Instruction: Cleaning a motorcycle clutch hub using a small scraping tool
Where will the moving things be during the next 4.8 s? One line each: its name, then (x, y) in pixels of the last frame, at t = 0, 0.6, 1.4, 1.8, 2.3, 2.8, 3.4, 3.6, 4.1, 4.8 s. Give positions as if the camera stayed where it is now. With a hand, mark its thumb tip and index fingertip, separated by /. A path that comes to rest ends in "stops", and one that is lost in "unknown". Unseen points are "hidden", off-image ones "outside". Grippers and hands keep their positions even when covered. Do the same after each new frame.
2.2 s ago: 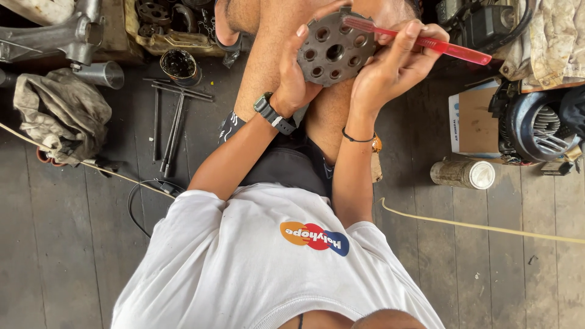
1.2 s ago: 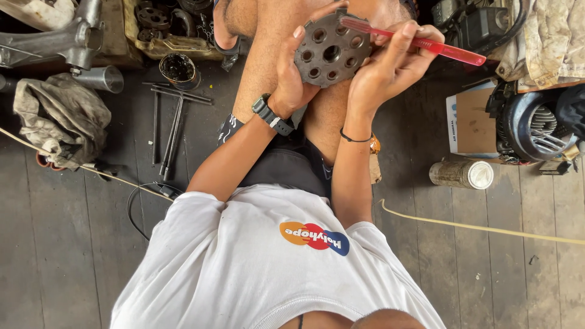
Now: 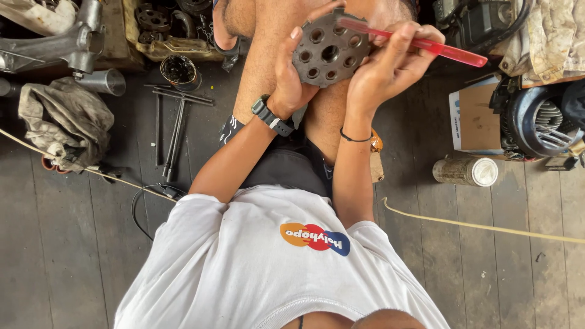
right hand: (411, 31)/(411, 32) (398, 27)/(399, 29) (391, 27)/(394, 30) (413, 26)/(410, 28) (414, 27)/(411, 30) (416, 29)/(418, 29) (396, 27)/(397, 29) (408, 26)/(407, 29) (395, 28)/(394, 32) (412, 30)/(410, 31)

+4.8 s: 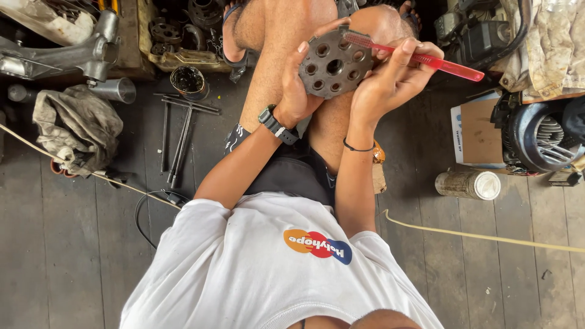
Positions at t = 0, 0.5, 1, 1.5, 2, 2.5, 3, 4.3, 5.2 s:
round metal clutch hub with holes: (335, 63) (335, 66) (333, 64) (334, 65) (335, 64) (332, 64) (333, 66) (331, 70) (322, 74)
red toothbrush: (415, 57) (413, 60) (412, 58) (411, 58) (413, 58) (411, 57) (408, 60) (410, 64) (425, 73)
left hand: (305, 46)/(344, 20) (308, 47)/(343, 25) (302, 48)/(340, 23) (306, 46)/(342, 22) (307, 45)/(344, 22) (301, 48)/(339, 23) (304, 47)/(339, 24) (295, 56)/(331, 32) (289, 60)/(319, 32)
right hand: (413, 47)/(412, 47) (410, 49)/(409, 51) (408, 46)/(409, 49) (406, 45)/(406, 48) (410, 46)/(412, 46) (407, 46)/(407, 48) (402, 47)/(403, 51) (393, 52)/(403, 56) (411, 63)/(423, 63)

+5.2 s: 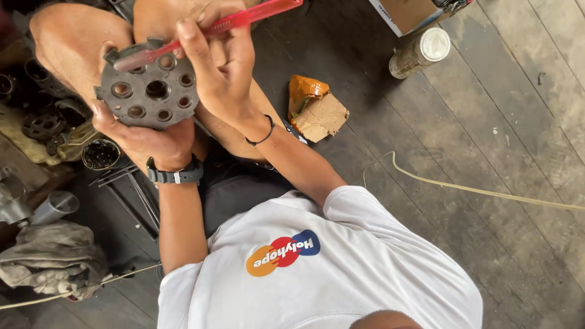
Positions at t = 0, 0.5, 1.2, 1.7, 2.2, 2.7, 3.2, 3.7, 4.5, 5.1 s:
red toothbrush: (212, 30) (181, 35) (172, 38) (172, 42) (173, 43) (214, 20) (204, 35) (194, 31) (179, 38) (182, 28)
left hand: (94, 105)/(106, 46) (92, 98)/(119, 60) (94, 93)/(122, 58) (96, 91)/(121, 56) (88, 93)/(102, 46) (97, 101)/(115, 43) (97, 113)/(108, 54) (93, 102)/(100, 48) (91, 95)/(102, 43) (97, 86)/(105, 45)
right hand: (184, 33)/(198, 21) (155, 33)/(171, 32) (154, 33)/(165, 29) (147, 38)/(156, 36) (146, 44)/(162, 36) (187, 24)/(200, 15) (179, 40)/(191, 27) (162, 36)/(175, 26) (147, 42)/(165, 34) (161, 22)/(169, 17)

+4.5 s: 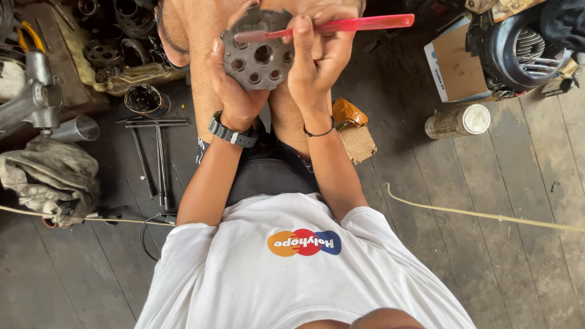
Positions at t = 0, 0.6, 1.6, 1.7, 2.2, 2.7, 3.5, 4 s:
red toothbrush: (325, 27) (338, 20) (343, 18) (332, 21) (330, 20) (327, 21) (343, 13) (343, 14)
left hand: (216, 43)/(247, 7) (224, 38)/(250, 9) (225, 35)/(255, 6) (223, 35)/(252, 6) (225, 39)/(254, 6) (228, 38)/(260, 12) (225, 39)/(260, 17) (227, 40)/(255, 3)
right hand: (299, 20)/(316, 20) (327, 10)/(331, 8) (335, 6)/(337, 5) (317, 10)/(323, 11) (314, 8)/(319, 11) (311, 12)/(316, 13) (329, 5)/(333, 4) (338, 4)/(340, 3)

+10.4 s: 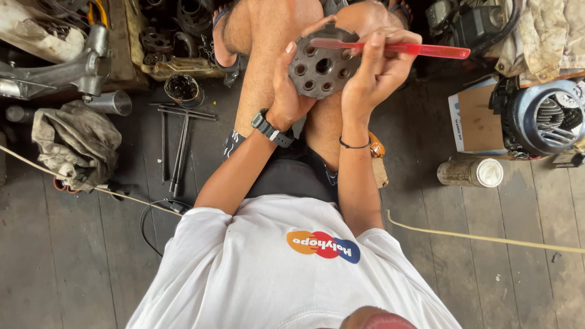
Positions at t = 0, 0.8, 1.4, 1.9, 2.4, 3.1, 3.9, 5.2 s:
round metal clutch hub with holes: (324, 62) (324, 67) (323, 67) (324, 69) (323, 70) (325, 70) (335, 66) (308, 45)
red toothbrush: (391, 48) (398, 51) (390, 56) (390, 56) (388, 58) (392, 57) (450, 45) outside
left hand: (292, 46)/(327, 24) (294, 50)/(328, 26) (293, 50)/(328, 27) (294, 52)/(331, 28) (292, 52)/(328, 27) (294, 50)/(329, 26) (294, 46)/(349, 15) (258, 32)/outside
right hand: (379, 37)/(382, 39) (391, 40)/(393, 42) (379, 43)/(382, 47) (378, 43)/(383, 47) (375, 44)/(381, 50) (379, 45)/(385, 48) (438, 26)/(444, 34) outside

